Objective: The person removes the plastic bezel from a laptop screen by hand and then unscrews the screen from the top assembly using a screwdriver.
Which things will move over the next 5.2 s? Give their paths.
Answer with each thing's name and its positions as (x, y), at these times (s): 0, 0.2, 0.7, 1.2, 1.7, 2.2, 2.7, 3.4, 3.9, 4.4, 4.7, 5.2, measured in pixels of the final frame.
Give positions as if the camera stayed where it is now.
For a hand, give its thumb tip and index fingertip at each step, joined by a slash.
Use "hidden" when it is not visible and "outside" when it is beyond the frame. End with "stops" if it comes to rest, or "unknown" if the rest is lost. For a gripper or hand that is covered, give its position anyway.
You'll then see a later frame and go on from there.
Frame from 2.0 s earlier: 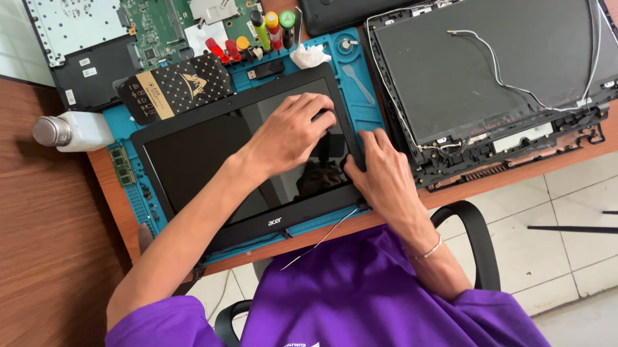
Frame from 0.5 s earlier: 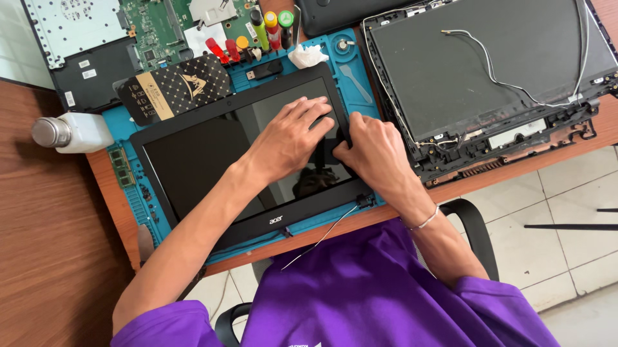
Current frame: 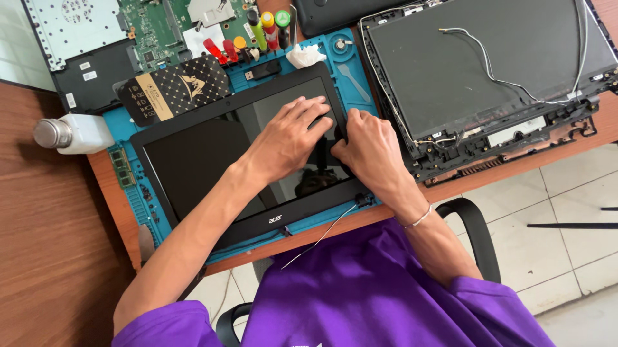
left hand: (306, 138)/(326, 122) (306, 139)/(327, 123) (308, 140)/(328, 123) (308, 140)/(328, 122) (307, 141)/(327, 122) (306, 141)/(326, 121) (311, 127)/(327, 112) (333, 130)/(341, 111) (332, 140)/(345, 119) (335, 139)/(348, 119) (339, 137)/(345, 123) (270, 153)/(259, 135)
right hand: (339, 141)/(354, 130) (338, 143)/(353, 130) (341, 143)/(352, 121) (338, 140)/(350, 121) (342, 129)/(344, 116) (340, 124)/(346, 112) (336, 133)/(350, 117) (343, 135)/(359, 108) (346, 143)/(363, 102) (349, 142)/(369, 98) (349, 150)/(364, 97) (344, 147)/(344, 102)

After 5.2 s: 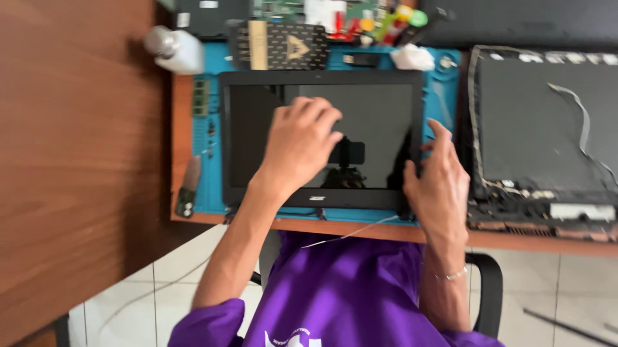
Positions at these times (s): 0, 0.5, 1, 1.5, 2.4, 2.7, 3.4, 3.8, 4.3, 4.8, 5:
Acer laptop screen assembly with black bezel: (322, 140) (317, 140) (318, 135) (312, 129) (313, 132) (315, 132) (318, 134) (319, 135) (316, 133) stops
left hand: (338, 138)/(337, 118) (226, 140)/(210, 129) (225, 123)/(211, 120) (226, 97)/(207, 86) (281, 80)/(275, 62) (313, 87)/(303, 62) (328, 82)/(318, 59) (325, 81)/(331, 65) (332, 85)/(332, 64) (338, 83)/(340, 57) (338, 81)/(334, 58)
right hand: (409, 162)/(432, 120) (366, 145)/(379, 105) (268, 102)/(255, 66) (294, 83)/(293, 61) (339, 79)/(340, 60) (338, 78)/(342, 63) (355, 79)/(358, 65) (354, 80)/(358, 66) (358, 78)/(360, 61) stops

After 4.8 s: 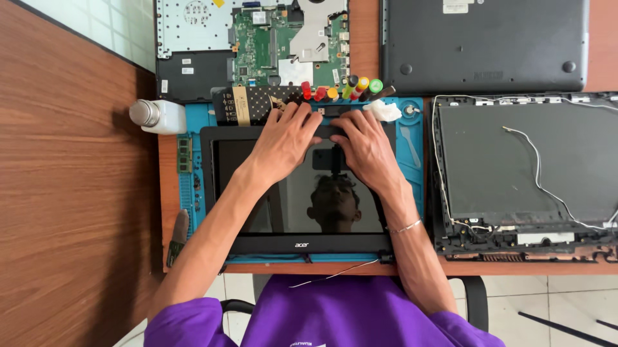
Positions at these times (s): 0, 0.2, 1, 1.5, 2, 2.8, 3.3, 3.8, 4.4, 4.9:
left hand: (317, 139)/(317, 117) (316, 137)/(311, 118) (314, 135)/(313, 127) (313, 137)/(318, 122) (327, 139)/(322, 122) (320, 139)/(324, 124) (328, 142)/(326, 122) (331, 140)/(327, 123) (331, 140)/(329, 124) (334, 140)/(332, 121)
right hand: (335, 138)/(334, 123) (336, 139)/(335, 120) (338, 140)/(336, 123) (338, 139)/(337, 123) (341, 141)/(343, 122) (341, 142)/(341, 125) (340, 140)/(340, 125) (344, 141)/(347, 126) stops

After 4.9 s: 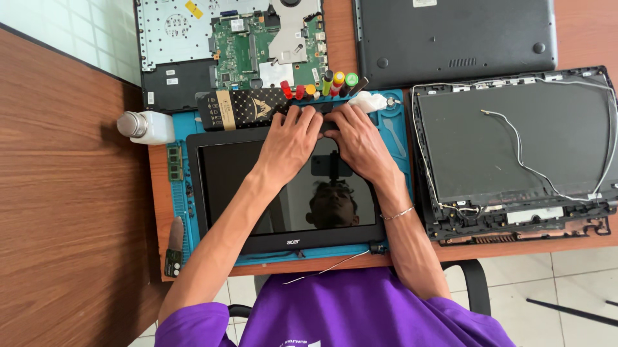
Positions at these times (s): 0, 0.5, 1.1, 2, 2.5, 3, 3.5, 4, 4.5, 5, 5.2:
right hand: (328, 134)/(328, 121) (332, 134)/(333, 118) (335, 133)/(334, 120) (336, 133)/(332, 119) (337, 133)/(333, 119) (337, 134)/(333, 121) (336, 135)/(331, 119) (337, 133)/(333, 119) (343, 134)/(339, 118) stops

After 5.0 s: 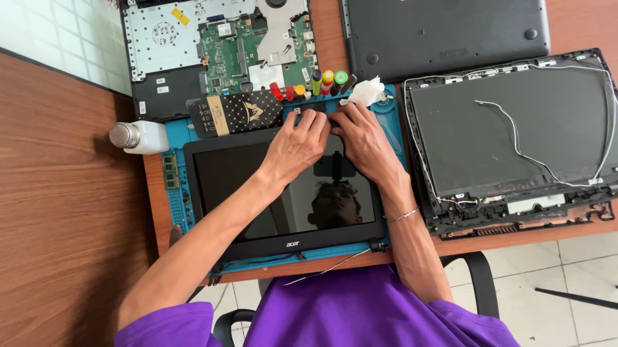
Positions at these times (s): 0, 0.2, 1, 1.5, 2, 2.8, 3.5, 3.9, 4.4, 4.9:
left hand: (318, 131)/(314, 125) (316, 130)/(313, 124) (321, 130)/(318, 120) (301, 134)/(303, 121) (316, 133)/(303, 119) (317, 134)/(304, 124) (317, 134)/(307, 119) (310, 137)/(310, 123) (310, 136)/(311, 121) (312, 134)/(315, 120)
right hand: (335, 130)/(331, 117) (336, 132)/(330, 117) (336, 132)/(332, 118) (334, 131)/(330, 117) (333, 132)/(330, 117) (324, 136)/(319, 119) (326, 136)/(321, 121) (331, 134)/(327, 123) (332, 138)/(328, 122) (335, 143)/(332, 119)

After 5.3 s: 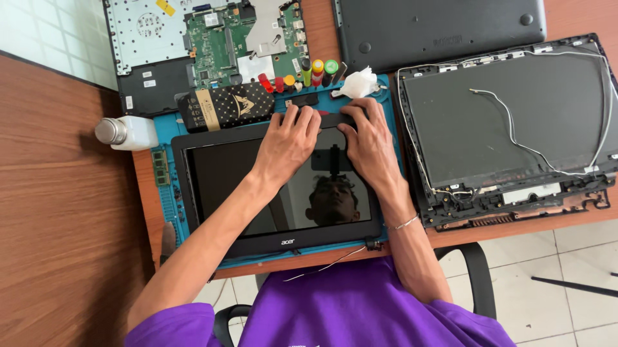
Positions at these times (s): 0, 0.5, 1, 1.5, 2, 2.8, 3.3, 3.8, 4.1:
left hand: (309, 127)/(310, 113) (329, 128)/(324, 113) (319, 127)/(324, 110) (323, 125)/(320, 114) (324, 130)/(319, 114) (338, 131)/(327, 111) (339, 128)/(335, 114) stops
right hand: (343, 126)/(344, 110) (343, 127)/(345, 112) (344, 125)/(340, 111) (361, 126)/(357, 100) (348, 130)/(359, 109) stops

